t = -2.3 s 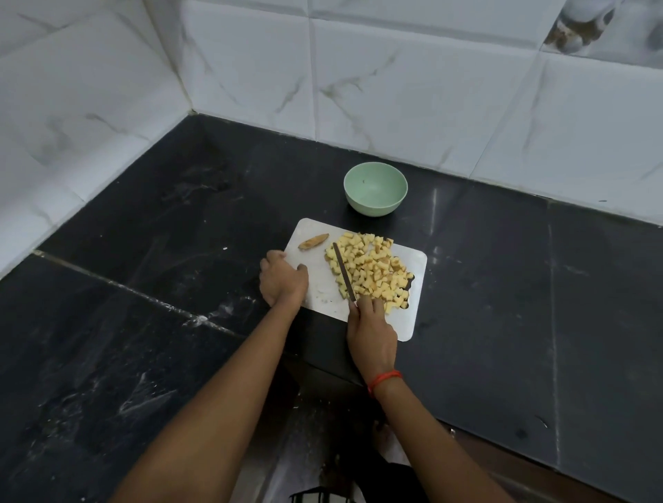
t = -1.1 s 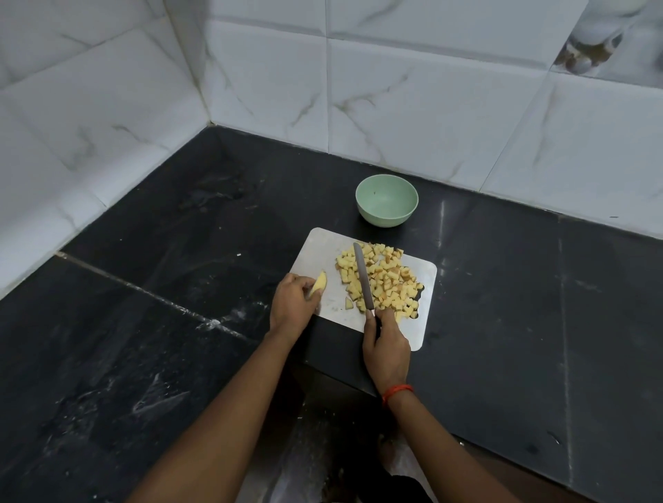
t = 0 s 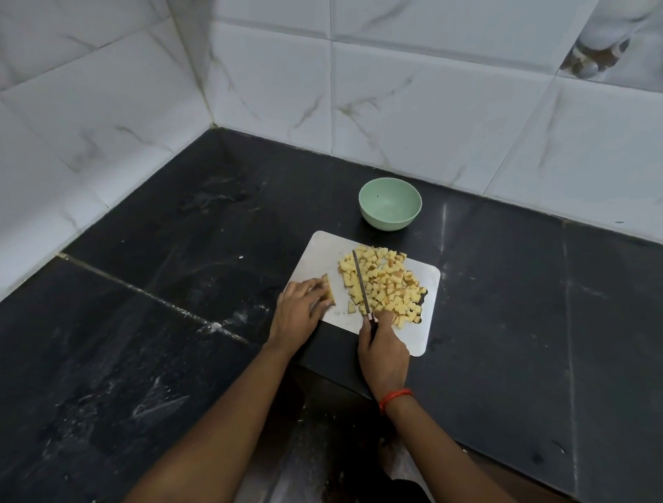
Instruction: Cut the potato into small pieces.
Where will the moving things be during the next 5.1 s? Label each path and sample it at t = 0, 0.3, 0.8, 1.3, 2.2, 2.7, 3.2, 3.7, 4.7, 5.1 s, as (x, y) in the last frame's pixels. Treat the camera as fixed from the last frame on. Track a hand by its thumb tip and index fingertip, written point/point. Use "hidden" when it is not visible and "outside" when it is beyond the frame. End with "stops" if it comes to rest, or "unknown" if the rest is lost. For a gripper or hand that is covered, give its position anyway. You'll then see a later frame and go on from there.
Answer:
black-handled kitchen knife: (367, 303) (338, 295) (332, 298) (334, 302) (335, 293) (330, 279) (347, 331) (332, 292) (339, 324) (353, 301)
left hand: (327, 300)/(325, 286) (326, 301)/(325, 292) (324, 301)/(322, 295) (323, 302)/(320, 300) (324, 285)/(324, 272) (335, 286)/(327, 287) (323, 284)/(322, 282) (321, 284)/(322, 283) (320, 286)/(321, 282) (325, 289)/(316, 268)
right hand: (367, 319)/(373, 323) (339, 306)/(342, 310) (335, 312)/(339, 318) (341, 323)/(340, 304) (342, 315)/(340, 298) (335, 296)/(333, 277) (355, 358)/(352, 338) (339, 314)/(339, 296) (344, 370)/(346, 351) (354, 315)/(357, 320)

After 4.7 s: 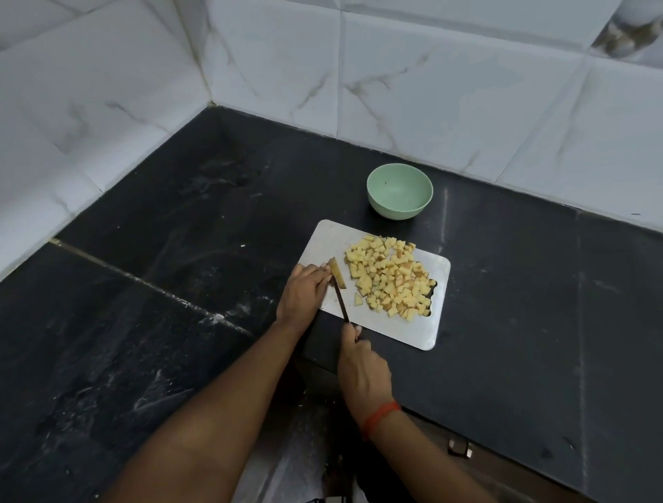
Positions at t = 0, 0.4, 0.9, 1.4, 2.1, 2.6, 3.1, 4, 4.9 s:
black-handled kitchen knife: (346, 316) (361, 294) (364, 292) (366, 293) (343, 305) (344, 303) (356, 319) (379, 296) (351, 302)
potato wedge: (336, 274) (336, 274) (336, 272) (328, 270) (326, 290) (322, 292) (324, 291) (344, 284) (328, 291)
left hand: (326, 277)/(326, 273) (331, 280)/(321, 258) (340, 281)/(339, 269) (326, 277)/(317, 260) (328, 293)/(320, 284) (325, 294)/(314, 279) (324, 293)/(315, 279) (339, 285)/(341, 279) (328, 296)/(325, 289)
right hand: (350, 364)/(353, 345) (363, 309)/(366, 314) (366, 311)/(370, 314) (368, 309)/(371, 312) (359, 337)/(360, 324) (350, 322)/(357, 316) (370, 350)/(374, 342) (382, 313)/(387, 318) (364, 329)/(364, 314)

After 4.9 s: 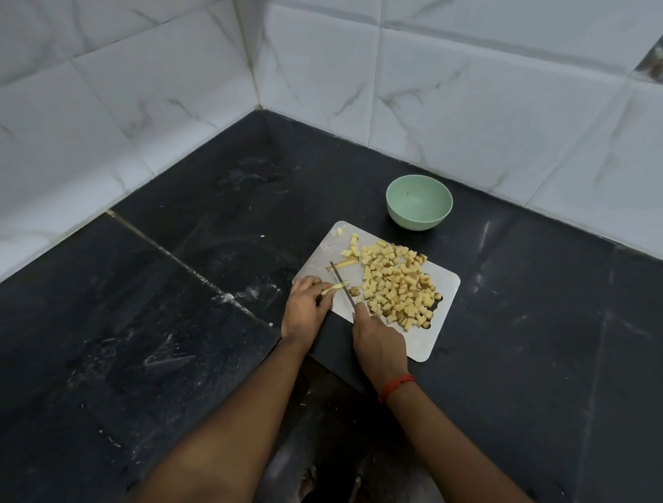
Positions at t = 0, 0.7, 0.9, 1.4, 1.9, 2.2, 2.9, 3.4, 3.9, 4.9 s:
black-handled kitchen knife: (352, 302) (348, 304) (351, 303) (350, 304) (354, 310) (345, 305) (345, 304) (353, 321) (379, 297) (359, 281)
potato wedge: (333, 288) (330, 291) (330, 290) (329, 290) (328, 291) (327, 292) (329, 288) (328, 289) (349, 266) (321, 255)
left hand: (332, 293)/(330, 286) (333, 295)/(331, 289) (334, 293)/(331, 288) (334, 293)/(331, 287) (329, 299)/(328, 289) (331, 293)/(331, 292) (329, 295)/(327, 283) (329, 292)/(320, 286) (337, 260)/(343, 255) (308, 263)/(311, 259)
right hand: (361, 330)/(363, 315) (360, 344)/(360, 323) (360, 339)/(364, 324) (355, 319)/(360, 312) (358, 337)/(364, 330) (350, 323)/(357, 319) (347, 325)/(356, 316) (364, 344)/(368, 345) (379, 315)/(384, 322) (360, 295)/(368, 300)

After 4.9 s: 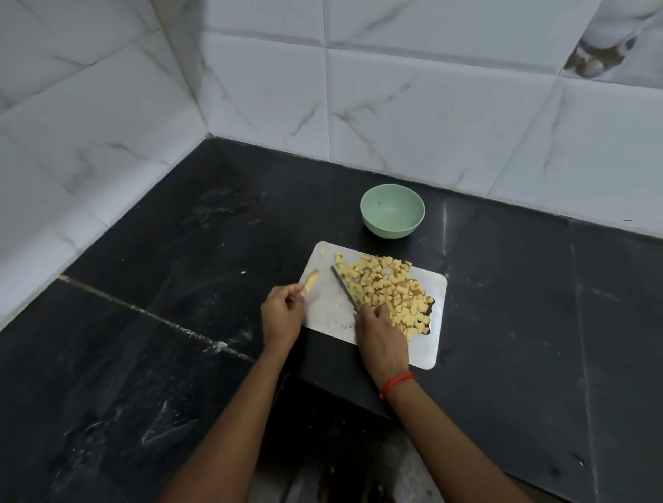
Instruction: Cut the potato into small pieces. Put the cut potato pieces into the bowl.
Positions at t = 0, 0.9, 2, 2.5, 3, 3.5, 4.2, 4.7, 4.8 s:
black-handled kitchen knife: (353, 302) (330, 316) (327, 316) (334, 316) (331, 320) (333, 325) (330, 328) (333, 333) (334, 332)
potato wedge: (310, 282) (322, 300) (321, 296) (320, 299) (324, 298) (322, 302) (319, 302) (321, 301) (331, 299)
left hand: (298, 293)/(299, 288) (314, 304)/(318, 295) (317, 300)/(318, 294) (318, 301)/(315, 297) stops
right hand: (357, 316)/(366, 318) (341, 330)/(349, 337) (341, 332)/(347, 339) (345, 341)/(352, 342) (346, 347)/(347, 343) (341, 351)/(350, 348) (340, 356)/(347, 355) (349, 371)/(347, 353) (349, 379)/(348, 361)

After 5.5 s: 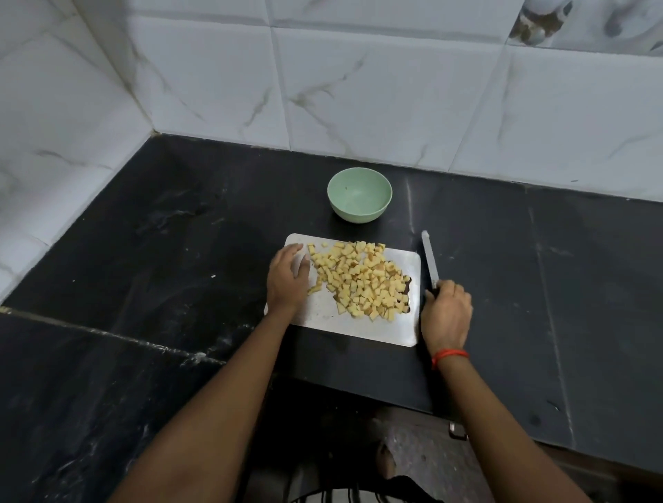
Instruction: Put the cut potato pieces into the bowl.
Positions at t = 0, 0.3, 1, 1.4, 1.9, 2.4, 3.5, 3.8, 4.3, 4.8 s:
black-handled kitchen knife: (435, 282) (432, 265) stops
bunch of diced potato: (360, 278) (360, 278) (354, 275) (358, 274) (345, 272) (342, 267) (340, 250) (355, 193) (360, 202) (360, 202)
left hand: (305, 256)/(302, 248) (307, 242)/(298, 235) (343, 253)/(331, 244) (339, 238)/(340, 242) (311, 265)/(313, 256) (320, 252)/(318, 245) (308, 222)/(329, 220) (324, 163)/(345, 163) (343, 142)/(358, 149) (310, 200)/(323, 202)
right hand: (431, 295)/(436, 293) (397, 271)/(406, 260) (371, 261)/(365, 256) (377, 246)/(371, 248) (348, 239)/(339, 242) (339, 240)/(329, 244) (349, 218)/(337, 228) (373, 163)/(357, 172) (383, 153)/(364, 158) (375, 167)/(364, 177)

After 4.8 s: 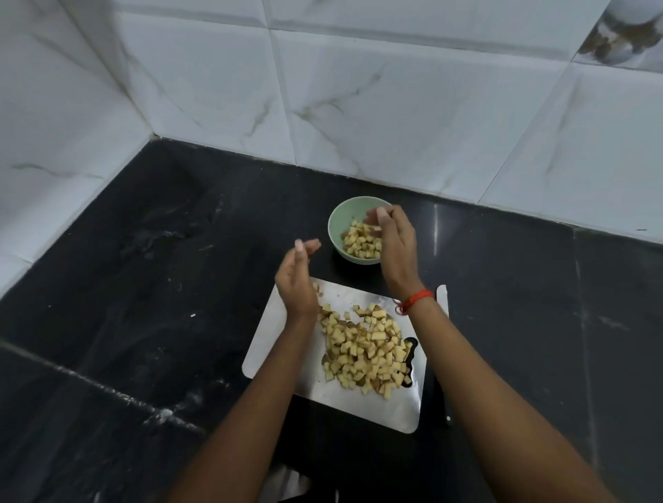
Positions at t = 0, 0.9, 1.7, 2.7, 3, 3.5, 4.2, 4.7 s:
bunch of diced potato: (365, 347) (343, 320) (342, 323) (367, 228) stops
bunch of diced potato: hidden (374, 354) (374, 354) (374, 354) (374, 354) (342, 359) (340, 359) (333, 359)
left hand: (300, 245)/(318, 245) (325, 302)/(341, 303) (310, 287)/(340, 295) (341, 173)/(365, 185) (326, 177)/(353, 185) (315, 311)/(319, 298) (338, 326)/(339, 313) (318, 318)/(330, 308)
right hand: (381, 213)/(368, 222) (353, 306)/(343, 308) (359, 308)/(343, 302) (391, 184)/(374, 184) (395, 193)/(383, 200) (336, 309)/(325, 300) (368, 333)/(370, 318) (379, 330)/(378, 312)

